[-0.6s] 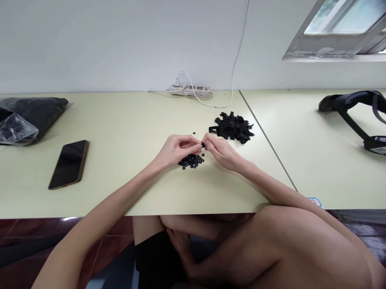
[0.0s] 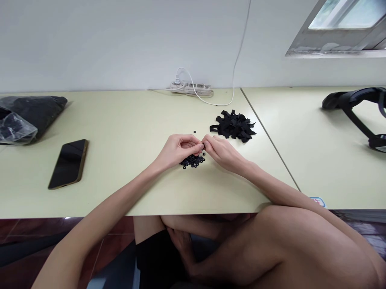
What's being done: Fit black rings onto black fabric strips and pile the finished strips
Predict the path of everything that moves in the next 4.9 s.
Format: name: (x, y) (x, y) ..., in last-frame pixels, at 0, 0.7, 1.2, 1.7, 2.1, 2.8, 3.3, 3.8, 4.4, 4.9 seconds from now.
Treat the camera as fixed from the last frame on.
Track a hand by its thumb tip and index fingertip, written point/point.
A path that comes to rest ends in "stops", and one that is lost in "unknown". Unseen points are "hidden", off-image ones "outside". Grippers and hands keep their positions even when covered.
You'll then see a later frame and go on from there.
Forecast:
black fabric strip: (204, 146) (197, 130) (198, 141) (195, 147) (204, 146) (243, 114) hidden hidden hidden hidden
left hand: (207, 147)/(204, 150) (195, 131)/(190, 136) (201, 141)/(191, 151) (196, 148)/(187, 156) (196, 147)/(185, 152) (184, 134)/(190, 129) (195, 138)/(201, 143) (178, 125)/(184, 131) (180, 131)/(186, 133) (181, 134)/(187, 134)
right hand: (202, 141)/(206, 151) (197, 150)/(193, 153) (202, 141)/(197, 144) (194, 156)/(193, 151) (200, 148)/(199, 150) (244, 111)/(245, 115) (232, 119)/(227, 120) (228, 109)/(224, 111) (224, 101)/(218, 106) (215, 104)/(214, 106)

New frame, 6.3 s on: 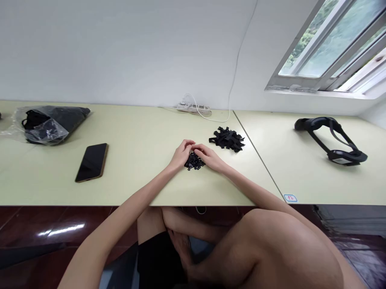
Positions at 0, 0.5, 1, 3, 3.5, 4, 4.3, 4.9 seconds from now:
left hand: (190, 145)/(194, 144) (153, 151)/(158, 149) (106, 162)/(94, 156) unknown
right hand: (225, 237)/(211, 199) (208, 141)/(204, 144) (208, 143)/(203, 147) (218, 137)/(213, 141) (214, 141)/(219, 131) (220, 137)/(219, 137) (224, 134)/(222, 139) (225, 132)/(223, 132)

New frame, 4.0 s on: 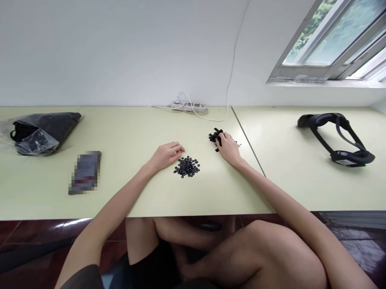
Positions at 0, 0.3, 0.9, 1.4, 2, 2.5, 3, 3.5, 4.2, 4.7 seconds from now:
bunch of black fabric strips: (220, 138) (220, 138) (221, 140) (225, 141) (229, 141) stops
black fabric strip: hidden hidden hidden hidden hidden (249, 120) (239, 122) (194, 147) (191, 153) (188, 150)
left hand: (179, 150)/(183, 153) (180, 151)/(184, 154) (179, 151)/(183, 153) (181, 150)/(183, 152) (181, 150)/(184, 152) (181, 149)/(183, 151) (181, 148)/(184, 149) (192, 156)/(190, 145) (189, 156)/(186, 154) (187, 151)/(184, 151)
right hand: (216, 139)/(216, 138) (220, 136)/(219, 141) (222, 134)/(220, 134) (228, 128)/(228, 129) (235, 123)/(238, 126) (249, 116)/(239, 124) (238, 122)/(236, 121) (191, 147)/(194, 151) (189, 156)/(193, 160) (197, 165)/(199, 164)

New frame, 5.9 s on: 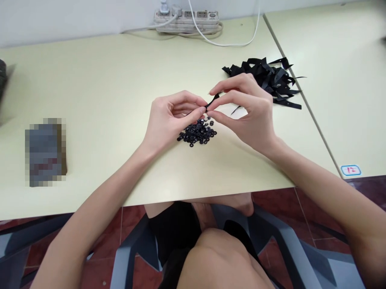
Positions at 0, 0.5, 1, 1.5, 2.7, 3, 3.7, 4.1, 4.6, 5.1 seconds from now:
black fabric strip: (207, 106) (209, 109) (209, 110) (206, 112) (199, 116) (200, 118) (203, 113) (206, 111) stops
left hand: (210, 111)/(205, 108) (208, 112)/(206, 109) (208, 114)/(206, 111) (205, 113)/(202, 111) (198, 114)/(201, 117) (203, 117)/(205, 118) (203, 113)/(202, 114) (207, 113)/(205, 110) (205, 114)/(204, 114) (207, 114)/(206, 114)
right hand: (208, 110)/(206, 113) (210, 110)/(207, 107) (208, 115)/(206, 109) (212, 110)/(208, 115) (212, 117)/(213, 121) (208, 113)/(208, 116) (209, 117)/(204, 113) (211, 115)/(205, 112) (215, 115)/(206, 114) (217, 112)/(209, 115)

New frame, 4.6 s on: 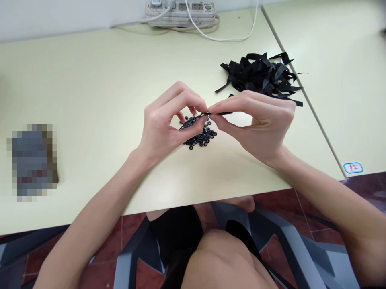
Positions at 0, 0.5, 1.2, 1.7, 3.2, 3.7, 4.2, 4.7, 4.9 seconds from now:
black fabric strip: (206, 113) (207, 113) (200, 97) (175, 82) (202, 103) (207, 105) (205, 114) (181, 85) (103, 70)
small black ring: hidden hidden (208, 100) (179, 82) (198, 104) (203, 109) hidden hidden hidden
left hand: (205, 115)/(204, 114) (207, 115)/(206, 115) (201, 99)/(203, 94) (180, 77)/(174, 82) (205, 110)/(194, 104) (206, 115)/(200, 108) (213, 112)/(203, 112) (183, 92)/(174, 93) (116, 63)/(109, 83)
right hand: (216, 115)/(207, 115) (218, 112)/(210, 116) (215, 101)/(208, 99) (215, 98)/(211, 112) (205, 110)/(198, 106) (209, 103)/(216, 81) (207, 109)/(202, 115) (209, 103)/(205, 101) (202, 121)/(196, 120)

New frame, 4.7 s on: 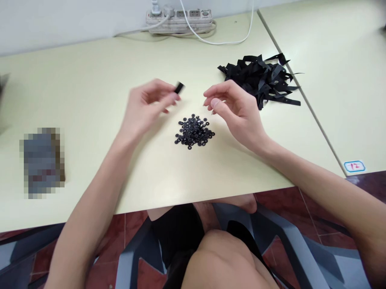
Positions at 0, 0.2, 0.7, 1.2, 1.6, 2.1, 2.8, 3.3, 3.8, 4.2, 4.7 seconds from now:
black fabric strip: (179, 88) (106, 76) (102, 91) stops
black fabric strip: hidden hidden (233, 101) (240, 98) (207, 118) (204, 121) (187, 107) (189, 104) (199, 103) (201, 99) (205, 103)
small black ring: hidden hidden hidden hidden hidden hidden (200, 144) (200, 144) (200, 121) (201, 116) (202, 118)
left hand: (181, 94)/(172, 96) (119, 69)/(112, 87) (163, 81)/(151, 89) (181, 99)/(180, 98) (213, 126)/(198, 115) (211, 126)/(196, 116) (196, 106)/(185, 107) (194, 111)/(190, 107) (205, 119)/(202, 105) (206, 117)/(206, 101) (204, 117)/(209, 107)
right hand: (205, 104)/(201, 102) (200, 122)/(194, 120) (216, 101)/(211, 103) (228, 82)/(231, 86) (199, 110)/(205, 113) (198, 112)/(204, 116) (202, 145)/(204, 146) (201, 144)/(204, 148) (197, 124)/(202, 122) (201, 117)/(204, 119) (200, 118)/(207, 116)

